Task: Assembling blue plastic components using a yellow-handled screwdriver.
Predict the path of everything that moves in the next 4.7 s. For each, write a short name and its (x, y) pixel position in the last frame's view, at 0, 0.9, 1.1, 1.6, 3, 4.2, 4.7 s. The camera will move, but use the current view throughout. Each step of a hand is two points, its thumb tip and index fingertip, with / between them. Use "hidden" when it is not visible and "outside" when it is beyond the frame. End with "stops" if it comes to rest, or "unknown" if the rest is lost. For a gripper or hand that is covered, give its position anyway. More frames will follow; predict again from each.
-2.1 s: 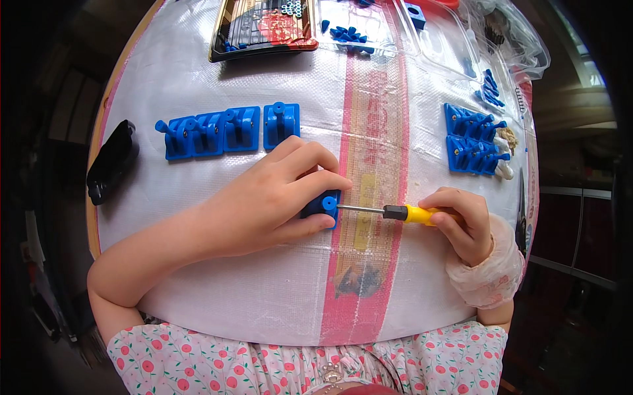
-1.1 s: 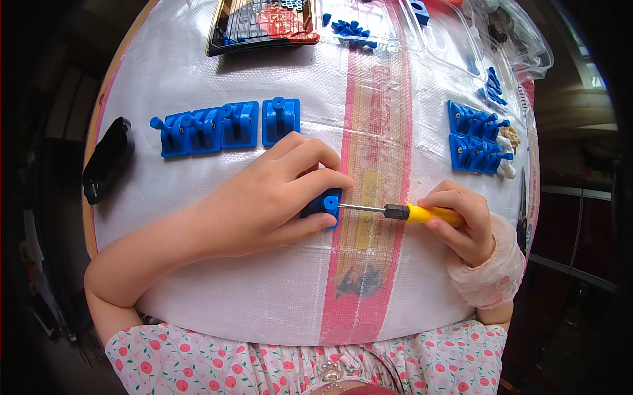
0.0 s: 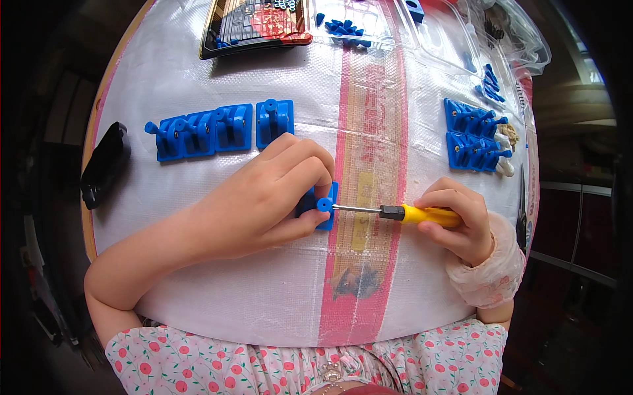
left hand: (312, 216)/(314, 198) (317, 223)/(324, 193) (317, 222)/(326, 192) unknown

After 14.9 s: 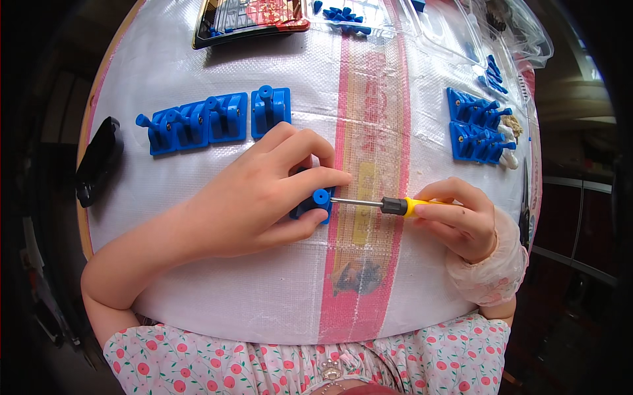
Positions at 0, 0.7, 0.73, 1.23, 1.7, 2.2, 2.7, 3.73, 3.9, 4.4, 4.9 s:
right hand: (418, 222)/(414, 205) (421, 225)/(418, 205) (421, 224)/(418, 205) (420, 221)/(418, 204) (420, 221)/(417, 205) (419, 224)/(418, 208) (421, 225)/(418, 209) (419, 220)/(420, 207) (421, 224)/(421, 207) (419, 223)/(421, 210) (425, 220)/(427, 209)

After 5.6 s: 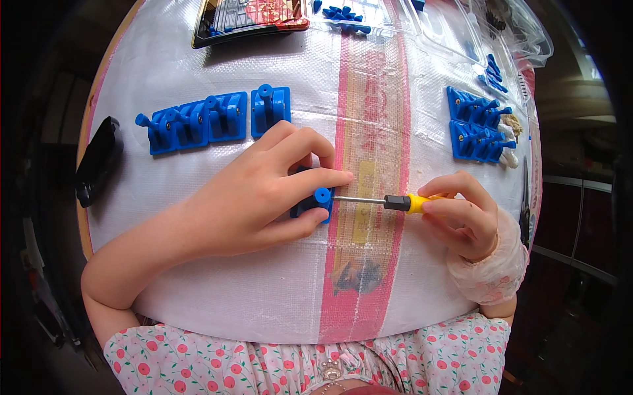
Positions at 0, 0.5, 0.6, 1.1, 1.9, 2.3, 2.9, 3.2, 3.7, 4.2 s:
left hand: (307, 209)/(350, 180) (309, 208)/(352, 179) (308, 208)/(351, 179) (313, 208)/(353, 177) (319, 211)/(358, 176) (320, 212)/(359, 174) (323, 212)/(363, 174) (325, 209)/(362, 172) (321, 212)/(360, 173) (325, 213)/(364, 177)
right hand: (423, 216)/(425, 205) (423, 221)/(423, 207) (422, 222)/(422, 206) (417, 218)/(417, 194) (416, 218)/(414, 195) (419, 215)/(413, 195) (416, 217)/(415, 197) (412, 220)/(418, 199) (423, 216)/(419, 198) (414, 223)/(413, 198)

